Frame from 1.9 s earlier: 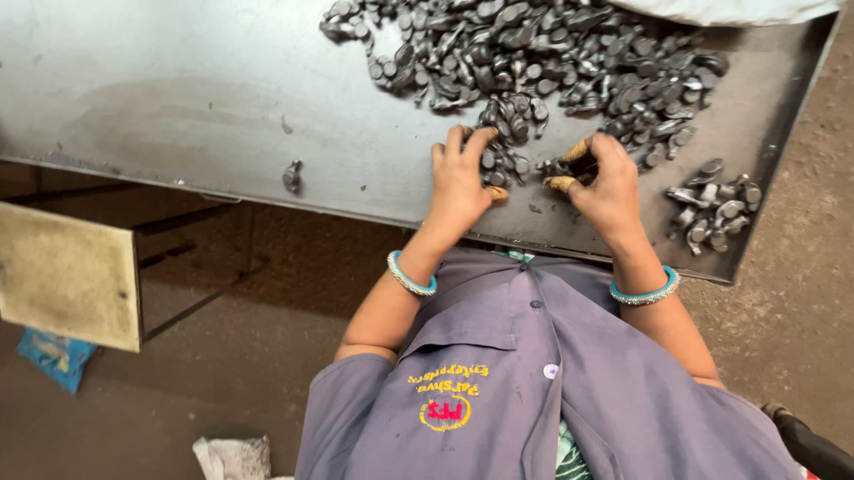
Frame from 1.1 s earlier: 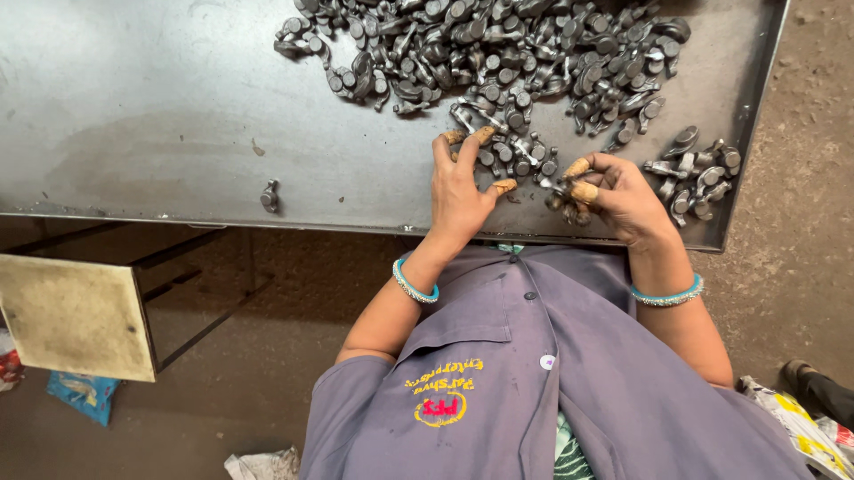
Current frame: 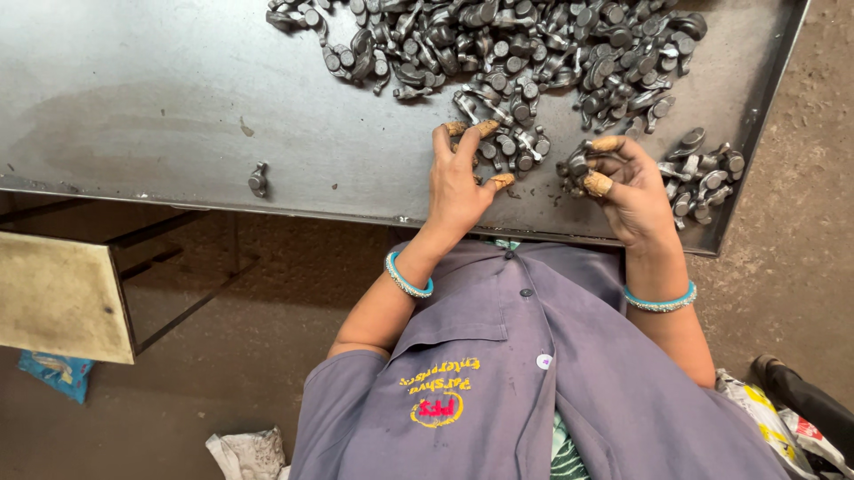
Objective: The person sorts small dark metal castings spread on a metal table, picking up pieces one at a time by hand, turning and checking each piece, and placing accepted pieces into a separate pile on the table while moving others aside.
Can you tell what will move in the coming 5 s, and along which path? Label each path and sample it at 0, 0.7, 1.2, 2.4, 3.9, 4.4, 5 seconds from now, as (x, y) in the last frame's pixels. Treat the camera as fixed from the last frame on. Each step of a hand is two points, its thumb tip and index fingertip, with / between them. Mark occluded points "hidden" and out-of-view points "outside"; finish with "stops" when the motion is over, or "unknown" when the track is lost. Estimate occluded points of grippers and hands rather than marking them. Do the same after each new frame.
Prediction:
handful of dark metal castings: (579, 171) (556, 161) (588, 164) (559, 140) (604, 129) (563, 167) (571, 156)
left hand: (500, 178)/(481, 127) (497, 181)/(479, 130) (495, 178)/(481, 128) (506, 169)/(485, 128) (494, 150)/(484, 148) (497, 149)/(488, 144) (484, 155)/(475, 120)
right hand: (590, 178)/(597, 149) (547, 174)/(545, 131) (581, 170)/(589, 150) (545, 148)/(554, 127) (552, 138)/(584, 119) (544, 172)/(567, 146) (567, 152)/(571, 123)

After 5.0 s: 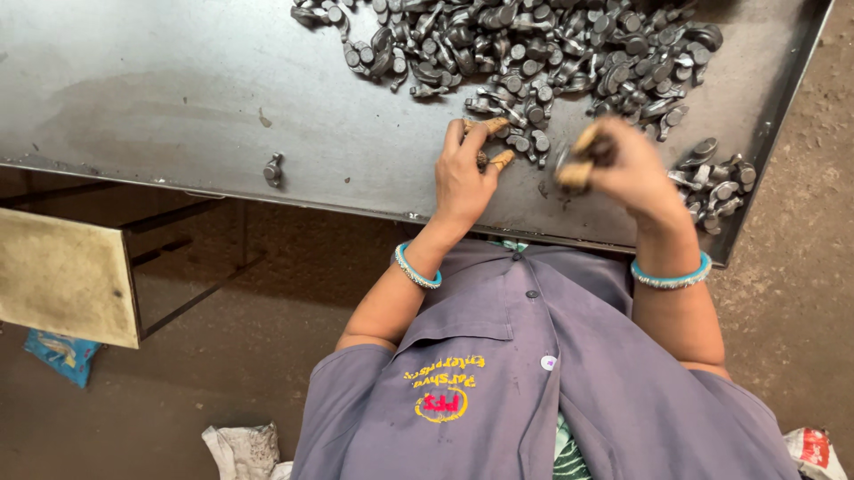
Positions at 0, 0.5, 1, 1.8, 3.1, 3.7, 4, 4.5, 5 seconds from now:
handful of dark metal castings: (582, 163) (564, 174) (561, 182) (831, 281) (575, 172) (575, 188) (571, 197) (595, 152) (585, 167)
small dark metal casting: hidden hidden hidden hidden hidden (560, 153) (560, 153) (561, 153) (578, 156)
left hand: (495, 158)/(488, 123) (500, 164)/(492, 122) (498, 165)/(493, 132) (458, 121)/(434, 92) (513, 160)/(510, 134) (543, 184)/(551, 161) (548, 190)/(547, 175) (495, 143)/(484, 97) (495, 148)/(490, 99)
right hand: (578, 158)/(582, 130) (552, 189)/(558, 161) (549, 191)/(562, 165) (829, 259)/outside (572, 172)/(587, 149) (582, 182)/(584, 159) (572, 189)/(575, 173) (557, 156)/(596, 133) (593, 165)/(593, 146)

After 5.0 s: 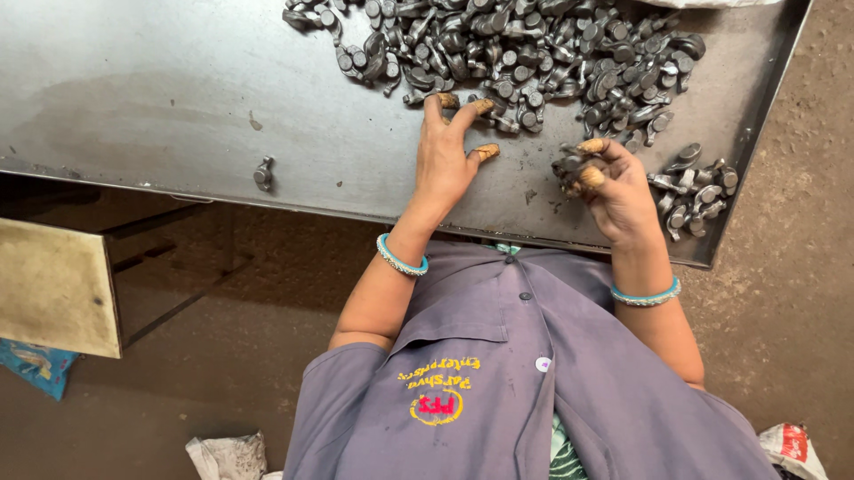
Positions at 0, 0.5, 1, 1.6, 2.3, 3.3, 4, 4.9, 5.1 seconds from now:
handful of dark metal castings: (574, 171) (580, 159) (549, 151) (572, 177) (523, 142) (622, 127) (554, 179) (530, 171) (562, 169)
small dark metal casting: hidden hidden hidden hidden hidden hidden hidden (506, 170) (534, 164)
left hand: (486, 152)/(481, 104) (489, 148)/(483, 104) (485, 150)/(482, 111) (495, 162)/(492, 137) (490, 178)/(485, 144) (525, 190)/(525, 142) (526, 170)/(538, 146) (439, 112)/(436, 30) (443, 121)/(435, 40)
right hand: (582, 169)/(582, 150) (592, 153)/(598, 127) (536, 160)/(546, 141) (581, 164)/(574, 153) (529, 148)/(515, 127) (637, 127)/(659, 102) (568, 168)/(559, 154) (520, 182)/(524, 163) (549, 170)/(564, 147)

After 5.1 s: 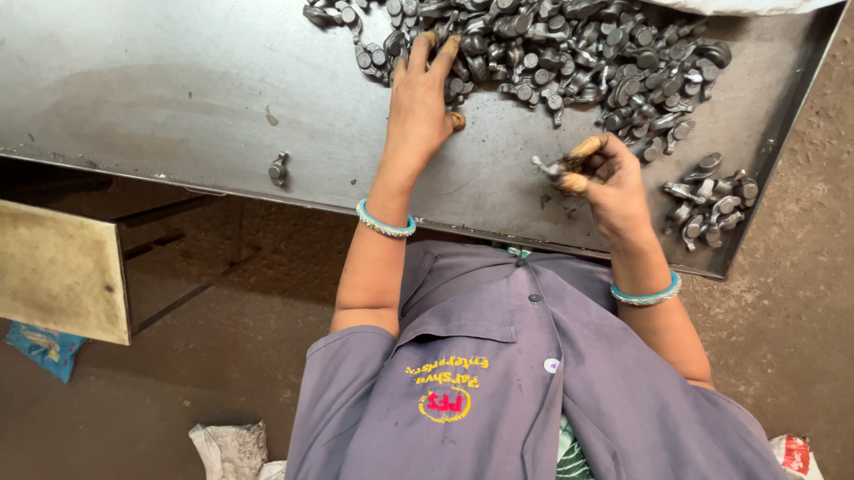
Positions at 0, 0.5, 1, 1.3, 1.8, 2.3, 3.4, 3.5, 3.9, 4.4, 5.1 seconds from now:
handful of dark metal castings: (576, 173) (570, 188) (543, 110) (543, 131) (576, 183) (629, 125) hidden hidden (739, 46) (786, 255) (802, 280)
small dark metal casting: (548, 168) (567, 165) hidden hidden hidden hidden hidden hidden hidden hidden hidden
left hand: (458, 121)/(454, 39) (492, 168)/(496, 115) (529, 190)/(521, 144) (488, 162)/(458, 86) (500, 159)/(488, 98) (504, 204)/(504, 129) (557, 200)/(559, 175) (557, 200)/(560, 175) (546, 201)/(550, 175) (520, 198)/(521, 172) (525, 205)/(524, 177)
right hand: (563, 174)/(580, 151) (583, 178)/(570, 161) (536, 123)/(529, 83) (543, 140)/(542, 117) (595, 176)/(592, 155) (624, 122)/(649, 101) unknown

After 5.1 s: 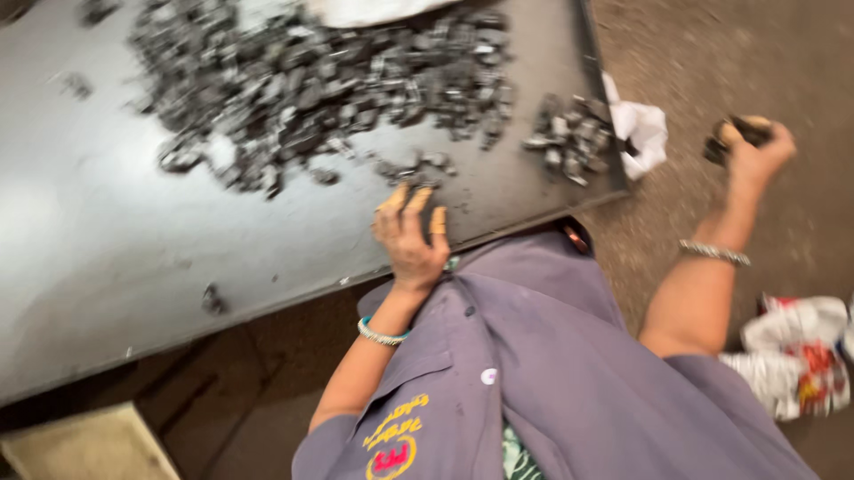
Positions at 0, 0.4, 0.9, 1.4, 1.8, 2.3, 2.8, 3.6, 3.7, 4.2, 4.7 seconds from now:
handful of dark metal castings: (729, 141) (543, 125) (488, 140) (489, 167) (483, 175) (493, 159) (464, 149) (495, 170) (493, 101) (458, 159) (491, 170)
small dark metal casting: (322, 175) (322, 175) (322, 175) (322, 175) (322, 175) (322, 175) (322, 175) (322, 175) (322, 175) (322, 175) (341, 173)
small dark metal casting: hidden (344, 141) (344, 141) (344, 141) (344, 141) (344, 141) (344, 141) (344, 141) (344, 141) (344, 141) (360, 146)
left hand: (442, 211)/(425, 190) (442, 196)/(384, 153) (443, 181)/(399, 134) (466, 189)/(451, 167) (451, 178)/(452, 171) (437, 179)/(436, 169) (428, 180)/(416, 165) (429, 188)/(419, 164) (423, 187)/(410, 165) (397, 183)/(380, 165) (382, 171)/(356, 130)
right hand: (727, 104)/(762, 87) (531, 127)/(535, 113) (475, 153)/(476, 134) (495, 163)/(500, 138) (490, 163)/(487, 150) (487, 151)/(483, 135) (466, 156)/(455, 139) (490, 163)/(484, 151) (487, 120)/(485, 98) (444, 169)/(452, 143) (489, 159)/(481, 151)

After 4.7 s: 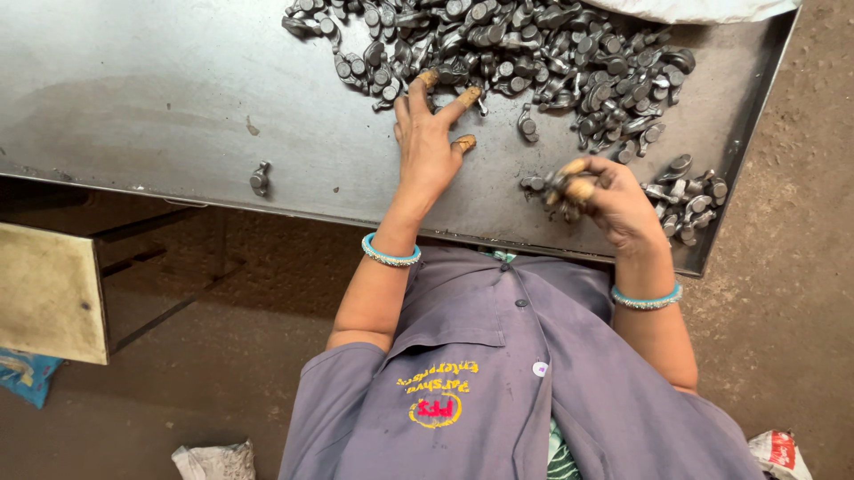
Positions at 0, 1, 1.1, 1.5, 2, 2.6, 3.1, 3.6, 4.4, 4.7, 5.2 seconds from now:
handful of dark metal castings: (567, 195) (570, 172) (575, 176) (584, 177) (557, 182) (561, 188) (560, 199) (760, 234) (790, 230) (617, 179) (540, 165)
small dark metal casting: (456, 124) (486, 142) (493, 152) (498, 163) (496, 166) (549, 183) (557, 187) hidden hidden hidden hidden
small dark metal casting: (527, 125) (572, 152) (576, 158) hidden hidden hidden hidden hidden hidden hidden hidden
small dark metal casting: (485, 110) (504, 135) (511, 143) (514, 151) (517, 153) (517, 153) (517, 153) (517, 153) (517, 153) hidden hidden
left hand: (470, 143)/(473, 92) (492, 166)/(498, 126) (498, 172)/(504, 135) (499, 184)/(500, 147) (511, 190)/(502, 155) (525, 196)/(529, 176) (533, 195)/(532, 186) (445, 98)/(419, 9) (441, 149)/(429, 63) (490, 174)/(464, 95) (472, 196)/(449, 126)
right hand: (573, 184)/(567, 173) (583, 161)/(580, 144) (590, 165)/(581, 147) (581, 172)/(589, 148) (537, 180)/(554, 165) (573, 178)/(574, 164) (569, 185)/(563, 173) (744, 213)/(764, 212) (792, 201)/(819, 199) (595, 173)/(611, 159) (534, 177)/(537, 150)

